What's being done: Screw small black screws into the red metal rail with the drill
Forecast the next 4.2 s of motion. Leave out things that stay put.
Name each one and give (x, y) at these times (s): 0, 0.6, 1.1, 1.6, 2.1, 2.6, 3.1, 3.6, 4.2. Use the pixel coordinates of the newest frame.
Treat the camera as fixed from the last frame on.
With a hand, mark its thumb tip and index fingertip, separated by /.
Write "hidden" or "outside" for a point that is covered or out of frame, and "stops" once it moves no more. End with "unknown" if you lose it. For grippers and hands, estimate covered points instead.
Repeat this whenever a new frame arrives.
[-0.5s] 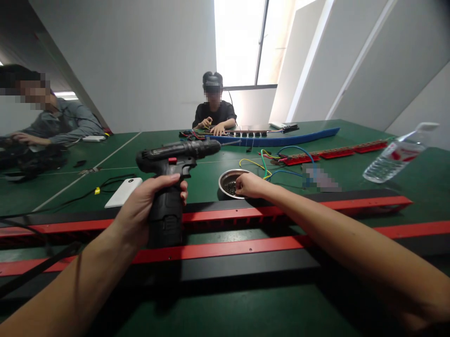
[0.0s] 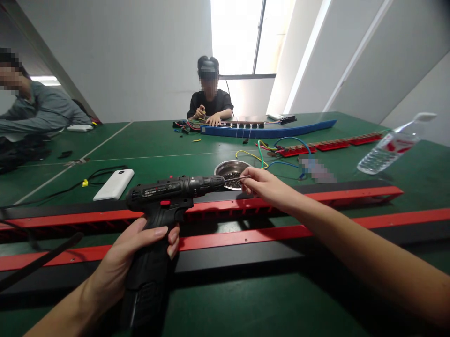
black cordless drill: (163, 223) (168, 232) (166, 230) (164, 230) (166, 232) (168, 235) (167, 229) (168, 221) (169, 224)
small black screw: (243, 178) (258, 193) (258, 193) (260, 191) (260, 194) (260, 198) (260, 196) (260, 195) (262, 191)
left hand: (172, 226)/(176, 230) (172, 239)/(177, 243) (169, 239)/(177, 236) (166, 238)/(175, 237) (166, 241)/(176, 237) (167, 246)/(179, 241) (169, 241)/(179, 237) (164, 234)/(174, 230) (172, 235)/(179, 245)
right hand: (239, 179)/(240, 185) (257, 196)/(260, 205) (258, 196)/(261, 198) (263, 190)/(265, 195) (261, 192)/(263, 196) (260, 195)/(262, 198) (260, 192)/(261, 196) (261, 190)/(261, 197) (265, 187)/(267, 194)

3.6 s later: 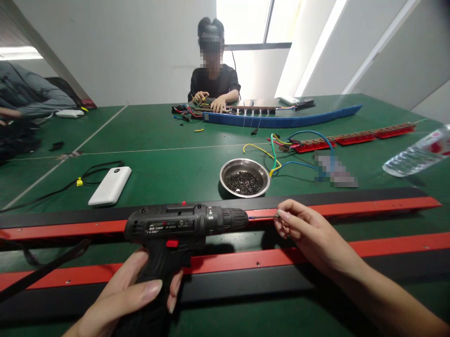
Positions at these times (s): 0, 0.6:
left hand: (161, 283)/(174, 268) (171, 284)/(181, 287)

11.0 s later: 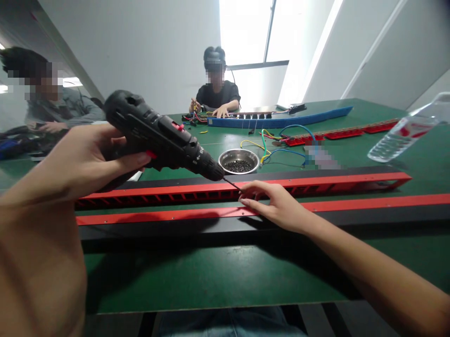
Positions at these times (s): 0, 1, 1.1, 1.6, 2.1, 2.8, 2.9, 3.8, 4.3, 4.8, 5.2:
black cordless drill: hidden (152, 162) (147, 159) (156, 171) (155, 174) (157, 178) (155, 179) (153, 178) (150, 175) (169, 182) (173, 184)
red and black metal rail: (239, 221) (239, 221) (239, 221) (239, 221) (232, 220) (267, 217) (275, 216) (326, 213) (351, 211) (347, 211) (341, 212)
right hand: (242, 207)/(240, 200) (244, 196)/(245, 201) (244, 194)/(244, 196) (239, 158)/(244, 163) (203, 241)/(213, 215) (248, 234)/(255, 211) (258, 233)/(262, 209) (337, 220)/(332, 201) (376, 221)/(372, 202) unknown

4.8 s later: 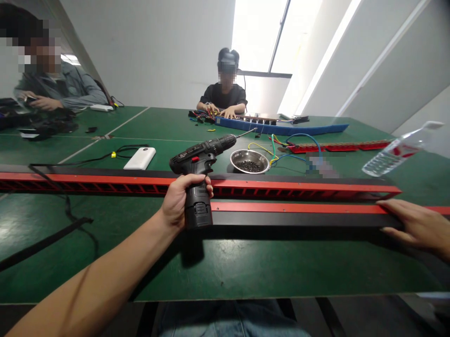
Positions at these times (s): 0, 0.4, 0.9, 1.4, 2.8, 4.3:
black cordless drill: (196, 172) (200, 174) (200, 175) (201, 175) (212, 182) (211, 181)
left hand: (205, 178)/(208, 177) (209, 180)/(211, 179) (209, 183)/(208, 182) (210, 184)/(210, 183) (218, 192)/(216, 187) (219, 191)/(217, 188)

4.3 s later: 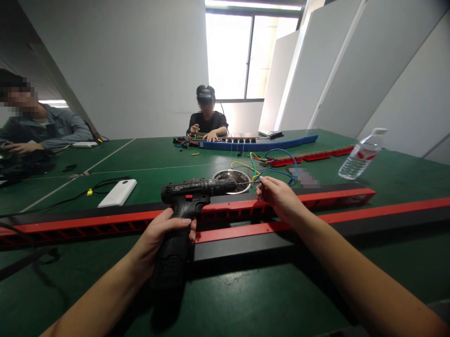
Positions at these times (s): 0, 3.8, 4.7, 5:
black cordless drill: (184, 212) hidden (173, 217) (173, 218)
red and black metal rail: (331, 226) (318, 229) (287, 236) (287, 236)
right hand: (258, 177)/(262, 188) (274, 250)/(284, 228) (259, 214)/(258, 218) (265, 171)/(263, 190)

